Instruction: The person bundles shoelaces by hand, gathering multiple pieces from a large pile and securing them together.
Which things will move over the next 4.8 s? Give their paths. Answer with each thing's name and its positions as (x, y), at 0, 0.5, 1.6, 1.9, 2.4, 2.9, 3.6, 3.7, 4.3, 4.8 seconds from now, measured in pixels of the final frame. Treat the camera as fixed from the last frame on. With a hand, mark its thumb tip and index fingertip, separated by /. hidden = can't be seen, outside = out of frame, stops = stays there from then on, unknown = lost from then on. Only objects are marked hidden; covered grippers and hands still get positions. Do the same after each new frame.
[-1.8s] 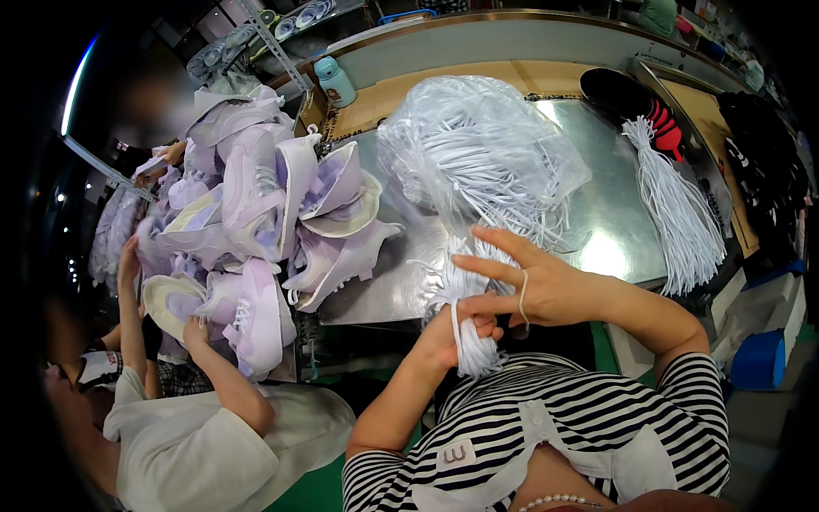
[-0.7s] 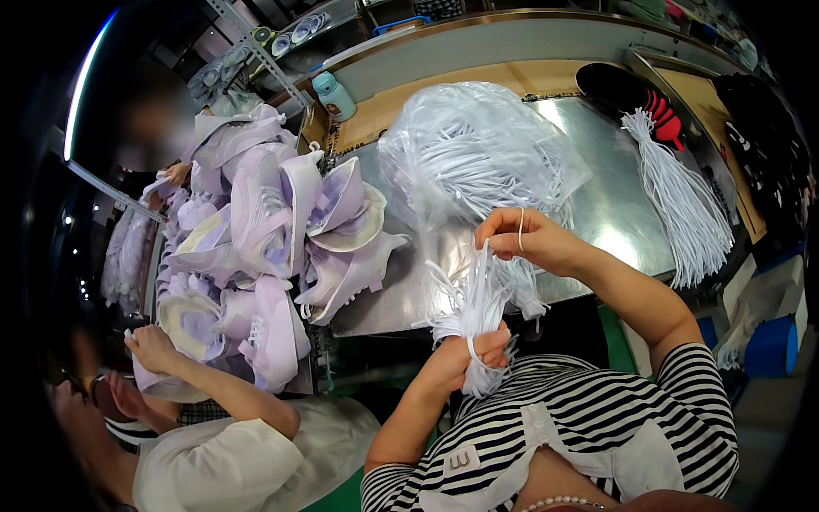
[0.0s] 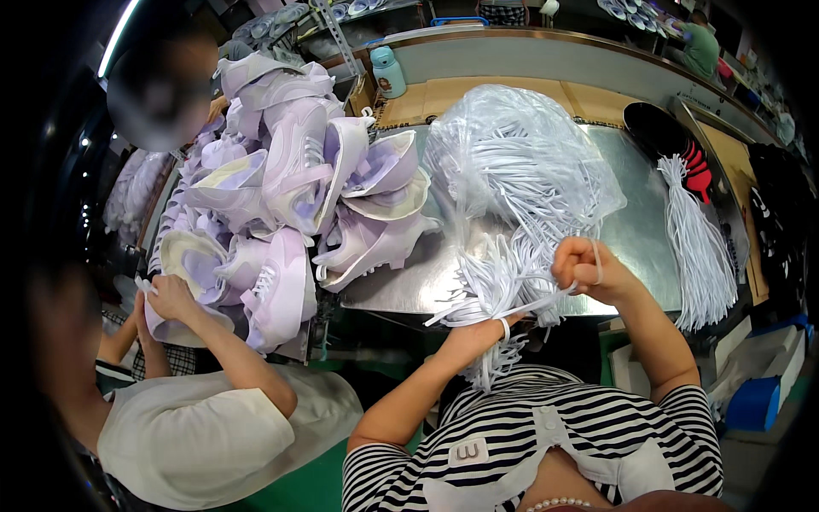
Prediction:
bundle of white shoelaces: (493, 314) (489, 308) (466, 305) (460, 295) (488, 356) (500, 353) (507, 346) (505, 339) (507, 333) (526, 324)
rubber band: (598, 261) (527, 259) (521, 312) (543, 279) (525, 325) (521, 324) (539, 312) (537, 305) (538, 287) (550, 282)
left hand: (522, 316)/(520, 303) (516, 318)/(518, 302) (496, 293)/(497, 285) (489, 288)/(487, 287) (527, 340)/(521, 351) (521, 367)/(527, 364) (526, 367)/(527, 361) (523, 362)/(521, 356) (506, 355)/(513, 339) (535, 307)/(555, 291)
right hand: (574, 272)/(559, 267) (497, 274)/(491, 247) (490, 338)/(483, 276) (511, 295)/(496, 269) (531, 355)/(468, 329) (531, 359)/(493, 340) (535, 344)/(508, 320) (533, 327)/(521, 307) (549, 312)/(534, 290) (559, 301)/(557, 287)

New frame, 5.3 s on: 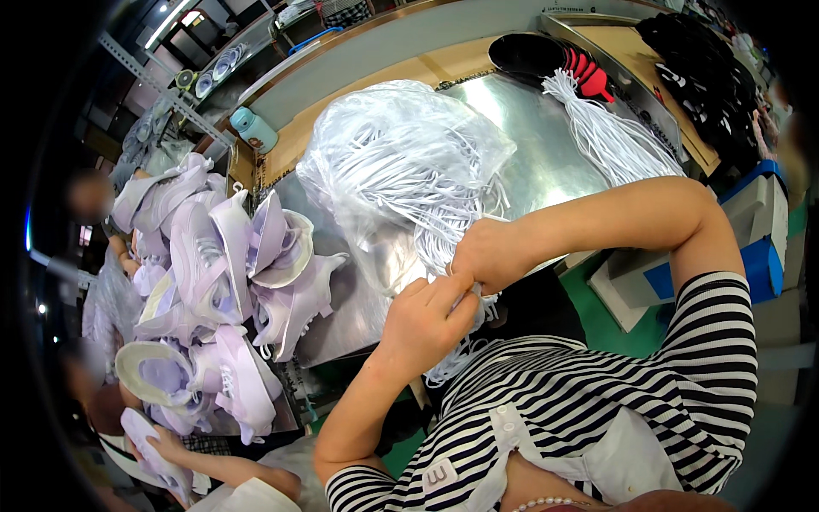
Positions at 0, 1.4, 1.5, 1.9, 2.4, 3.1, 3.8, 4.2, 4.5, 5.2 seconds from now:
bundle of white shoelaces: (466, 320) (472, 324) (465, 326) (469, 305) (454, 307) (389, 297) (427, 297) (467, 277) (483, 272) (669, 233)
rubber band: (461, 274) hidden hidden hidden hidden (410, 269) (427, 296) (460, 285) (475, 275) hidden
left hand: (467, 306)/(470, 299) (481, 304)/(476, 285) (462, 291)/(452, 269) (514, 272)/(479, 240) (465, 285)/(443, 252) (390, 269)/(368, 252) (435, 291)/(433, 266) (481, 287)/(455, 265) (492, 286)/(465, 243) (494, 302)/(486, 275)
right hand: (481, 291)/(470, 285) (505, 273)/(491, 260) (502, 265)/(487, 254) (498, 258)/(479, 254) (481, 272)/(463, 258) (443, 275)/(407, 241) (446, 311)/(428, 261) (468, 276)/(452, 245) (490, 249)/(480, 244) (732, 160)/(716, 136)

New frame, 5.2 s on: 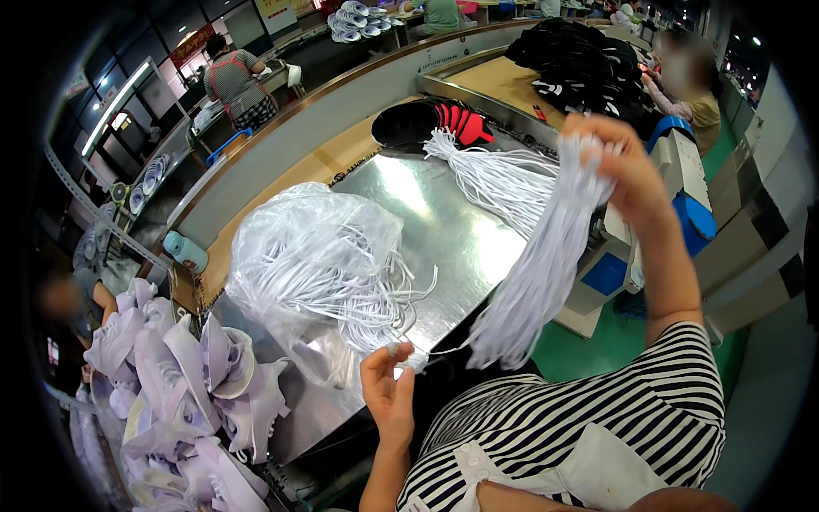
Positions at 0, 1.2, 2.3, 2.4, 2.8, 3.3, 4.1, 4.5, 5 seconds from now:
bundle of white shoelaces: (544, 256) (495, 181) stops
bundle of white shoelaces: (369, 314) (369, 314) (369, 314) (369, 314) (381, 309) (629, 293) (361, 393) (258, 325) (243, 369)
left hand: (412, 370)/(396, 350) (341, 369)/(345, 344) (331, 394)/(338, 375) (334, 389)/(338, 372) (364, 311)/(356, 291) (340, 303)/(335, 283) (384, 327)/(374, 312) (176, 292)/(183, 288) (179, 302)/(185, 267)
right hand: (583, 158)/(562, 142) (372, 338)/(355, 327) (458, 344)/(483, 331) (484, 342)/(499, 323) (407, 352)/(390, 338) (573, 134)/(556, 114) (330, 338)/(300, 297) (395, 398)/(371, 381) (419, 268)/(399, 254)

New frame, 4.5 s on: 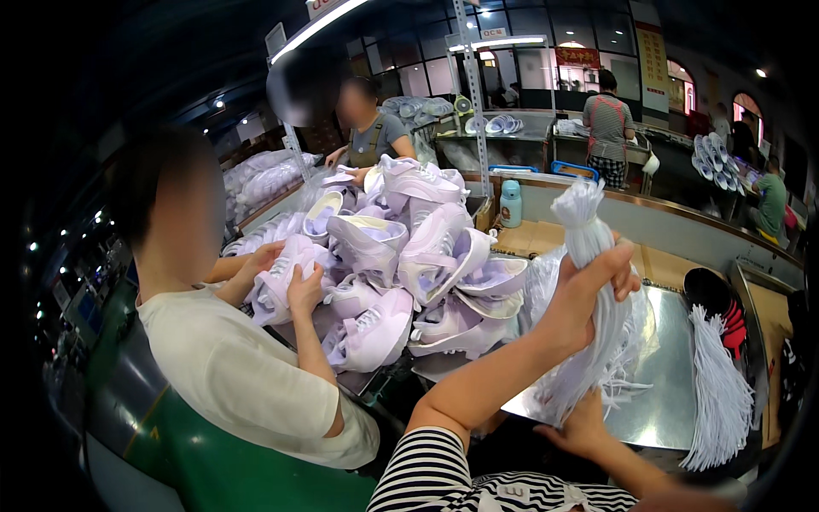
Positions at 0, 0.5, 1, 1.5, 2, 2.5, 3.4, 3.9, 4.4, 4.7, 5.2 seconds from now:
bundle of white shoelaces: (592, 307) (615, 317) (554, 308) (597, 311) (519, 348) (434, 339) (517, 431) (526, 432) (529, 444) (529, 447) (534, 449)
left hand: (620, 249)/(614, 250) (659, 267)/(653, 254) (568, 231)/(567, 233) (600, 259)/(599, 254) (524, 290)/(526, 276) (417, 296)/(424, 293) (524, 439)/(550, 378) (557, 430)/(560, 430) (570, 432)/(566, 436) (574, 446)/(567, 450) (579, 450)/(572, 456)
right hand: (544, 432)/(550, 408) (661, 381)/(661, 363) (569, 457)/(564, 449) (531, 433)/(531, 407) (593, 419)/(604, 401) (514, 471)/(511, 461) (538, 433)/(525, 415) (557, 406)/(550, 386) (566, 413)/(565, 404) (574, 430)/(570, 422) (581, 432)/(572, 423)

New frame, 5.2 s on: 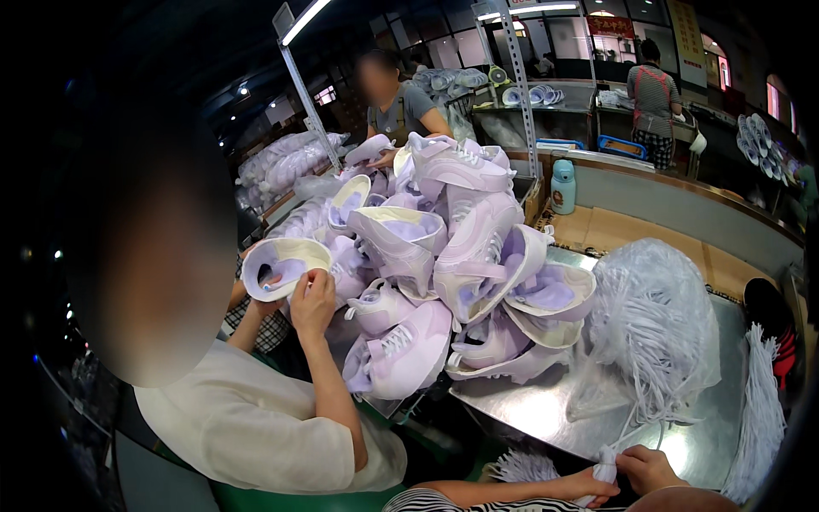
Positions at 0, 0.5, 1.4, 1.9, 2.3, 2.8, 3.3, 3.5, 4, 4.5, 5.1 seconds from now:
bundle of white shoelaces: (572, 481) (585, 484) (581, 477) (582, 474) (574, 467) (586, 477) (593, 474) (596, 466) (572, 434) (560, 433) (569, 418)
left hand: (618, 487)/(609, 492) (624, 495)/(613, 497) (624, 463)/(612, 471) (621, 460)/(607, 472) (613, 448)/(601, 460) (621, 467)/(614, 474) (605, 489)/(618, 480) (613, 475)/(613, 471) (581, 441)/(586, 424) (575, 427)/(573, 413) (583, 407)/(573, 396)
right hand: (624, 471)/(617, 462) (632, 458)/(632, 454) (709, 421)/(712, 420) (710, 412)/(710, 411) (732, 414)/(728, 408) (625, 463)/(598, 428) (610, 451)/(607, 435) (620, 448)/(618, 419) (622, 444)/(618, 412) (580, 474)/(573, 444) (621, 438)/(624, 415)

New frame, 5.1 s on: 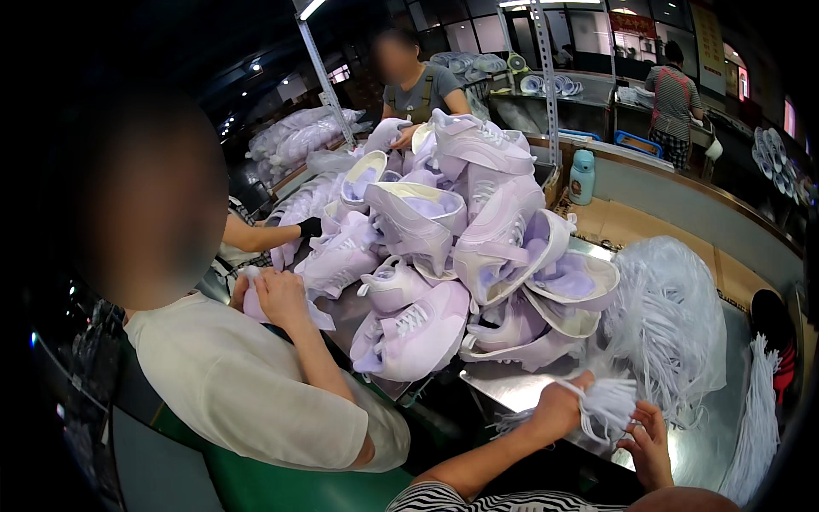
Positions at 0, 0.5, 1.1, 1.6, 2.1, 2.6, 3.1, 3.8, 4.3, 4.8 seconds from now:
bundle of white shoelaces: (578, 410) (587, 414) (578, 420) (587, 419) (591, 425) (605, 419) (610, 411) (608, 421) (611, 415) (603, 413)
left hand: (593, 399)/(584, 387) (597, 410)/(594, 401) (598, 403)/(593, 391) (605, 413)/(599, 396) (605, 413)/(600, 403) (618, 400)/(613, 391) (618, 404)/(618, 380) (623, 421)/(622, 401) (620, 414)/(617, 400) (612, 406)/(611, 392)
right hand: (629, 433)/(633, 410) (635, 413)/(631, 399) (598, 458)/(596, 445) (627, 423)/(634, 407) (627, 430)/(621, 417) (616, 482)/(601, 477) (645, 438)/(657, 418) (627, 442)/(630, 430) (633, 438)/(635, 433) (634, 445)/(634, 441)

